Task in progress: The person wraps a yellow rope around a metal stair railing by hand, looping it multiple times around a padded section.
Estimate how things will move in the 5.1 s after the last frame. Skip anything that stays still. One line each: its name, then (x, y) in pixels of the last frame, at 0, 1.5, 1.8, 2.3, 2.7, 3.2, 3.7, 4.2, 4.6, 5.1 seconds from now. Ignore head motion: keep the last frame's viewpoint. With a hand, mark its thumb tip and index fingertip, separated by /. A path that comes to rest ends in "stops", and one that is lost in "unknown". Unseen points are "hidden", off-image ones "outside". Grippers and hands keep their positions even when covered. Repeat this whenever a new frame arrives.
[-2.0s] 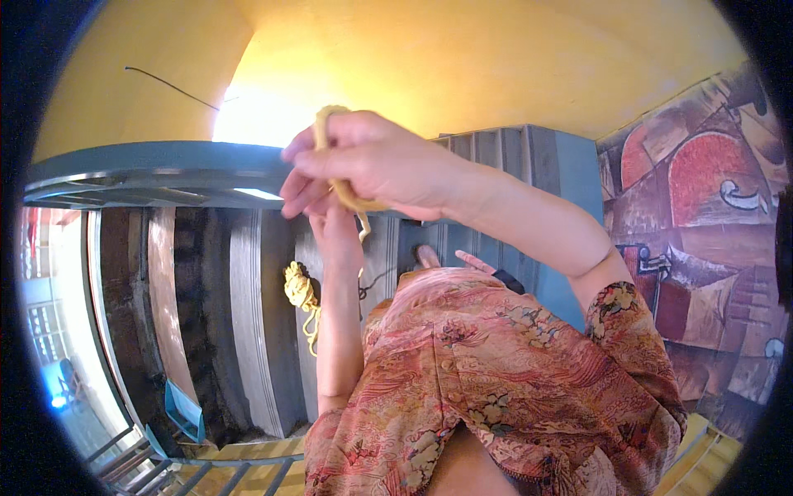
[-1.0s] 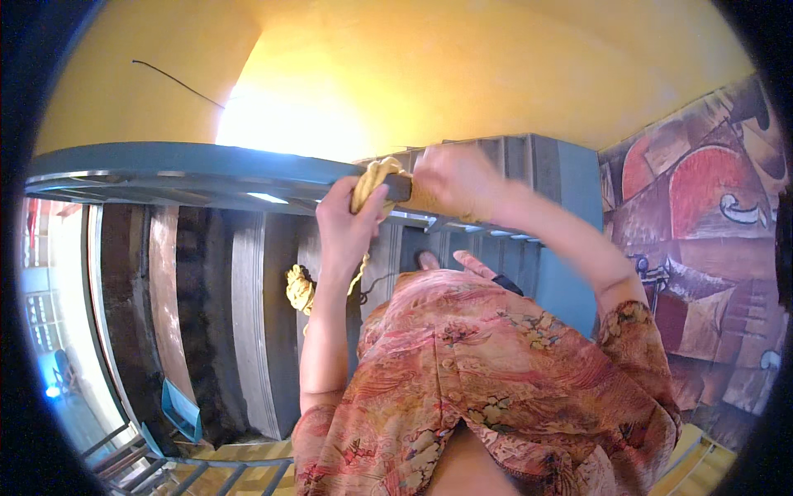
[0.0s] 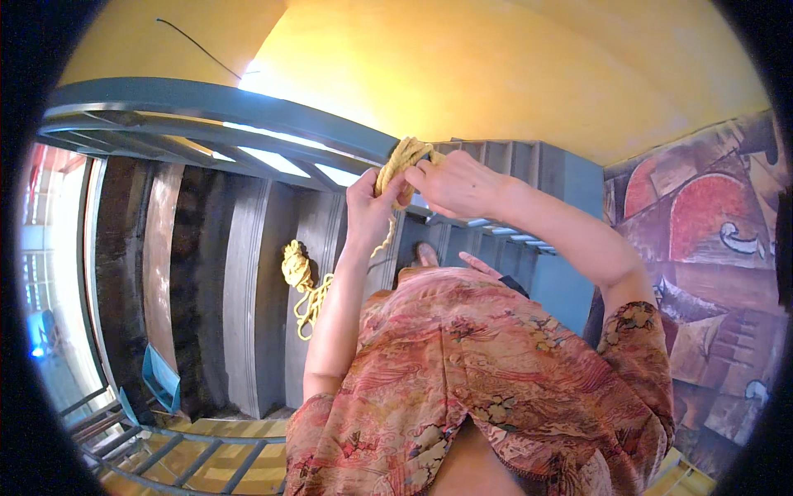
yellow rope: (399, 164) (391, 158) (390, 148) (405, 170) (421, 168) (407, 162) (402, 177) (394, 143) (387, 156) (401, 168)
left hand: (402, 173)/(399, 180) (387, 171)/(392, 182) (409, 147)/(399, 159) (410, 188)/(391, 192) (422, 182)/(410, 176) (408, 173)/(408, 176) (398, 168)/(413, 165) (408, 140)/(407, 154) (395, 160)/(385, 165) (407, 177)/(389, 179)
right hand: (434, 190)/(429, 181) (446, 119)/(436, 110) (432, 147)/(443, 151) (407, 151)/(413, 156) (437, 117)/(436, 125) (415, 230)/(419, 217) (422, 114)/(402, 121) (443, 152)/(443, 149) (417, 150)/(419, 160) (415, 163)/(415, 161)

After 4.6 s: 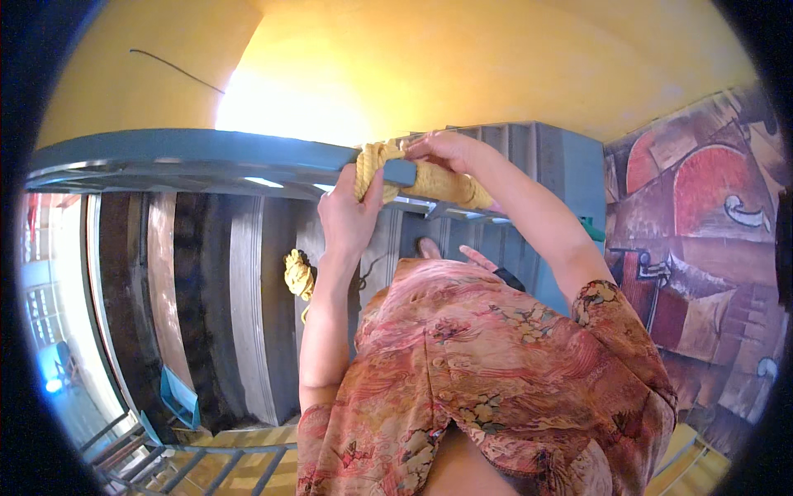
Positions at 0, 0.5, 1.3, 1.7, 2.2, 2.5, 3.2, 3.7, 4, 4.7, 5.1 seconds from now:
yellow rope: (372, 164) (389, 172) (377, 165) (393, 166) (385, 164) (401, 158) (413, 181) (391, 185) (374, 184) (421, 177) (389, 166)
left hand: (377, 170)/(368, 175) (391, 187)/(374, 190) (377, 175)/(382, 189) (382, 174)/(403, 165) (381, 171)/(390, 177) (415, 159)/(406, 176) (424, 151)/(430, 128) (414, 160)/(392, 150) (391, 178)/(402, 152) (405, 182)/(410, 170) (347, 217)/(357, 200)
right hand: (404, 152)/(407, 162) (405, 162)/(406, 160) (407, 212)/(405, 200) (405, 228)/(416, 216) (408, 124)/(403, 115) (423, 151)/(410, 127) (412, 136)/(407, 132) (416, 211)/(419, 219) (398, 195)/(400, 205) (459, 150)/(451, 161) (399, 200)/(391, 209)

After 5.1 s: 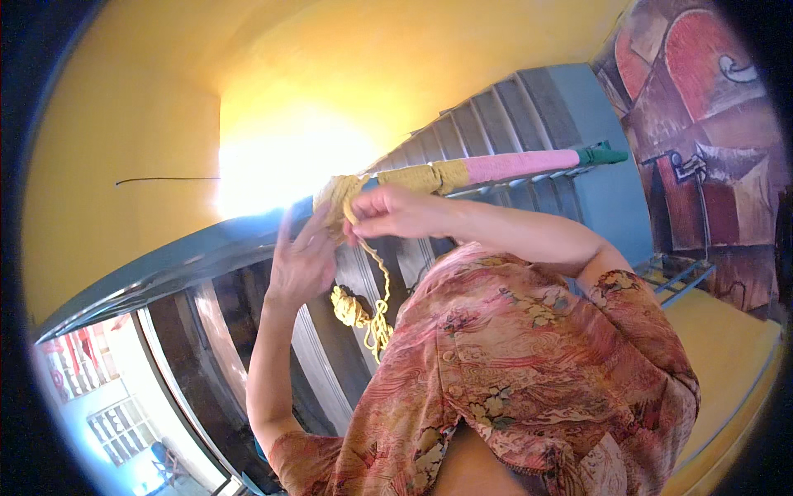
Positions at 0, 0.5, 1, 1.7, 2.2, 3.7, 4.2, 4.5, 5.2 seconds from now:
yellow rope: (343, 198) (337, 201) (370, 186) (365, 216) (357, 219) (356, 216) stops
left hand: (334, 254)/(335, 237) (340, 232)/(330, 224) (360, 207)/(362, 179) (357, 171)/(364, 164) (348, 204)/(356, 178) (344, 168)/(354, 150) (364, 176)/(361, 174) (369, 178)/(368, 170) (386, 196)/(372, 173)
right hand: (356, 226)/(356, 236) (373, 201)/(375, 208) (388, 149)/(394, 145) (383, 219)/(376, 209) (370, 249)/(375, 239) (390, 193)/(383, 192) (381, 197)/(377, 196) (374, 218)/(369, 219) (450, 202)/(446, 201)

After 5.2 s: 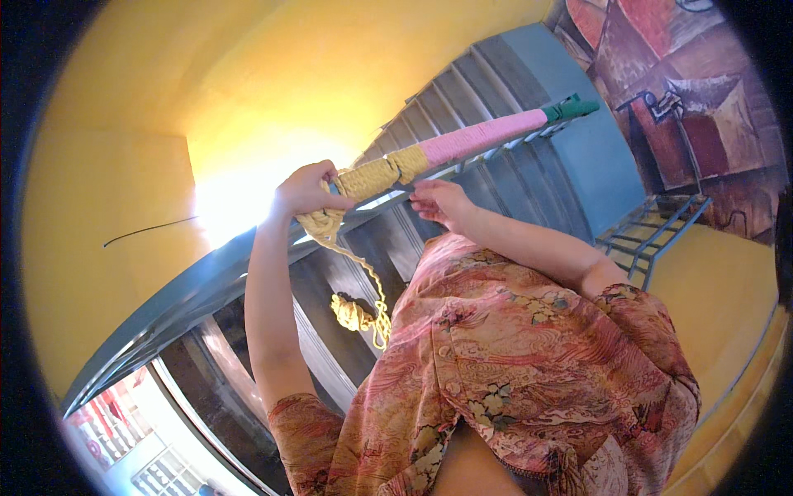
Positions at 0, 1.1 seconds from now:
left hand: (349, 199)/(332, 180) (314, 173)/(305, 171)
right hand: (418, 189)/(414, 188) (324, 188)/(315, 171)

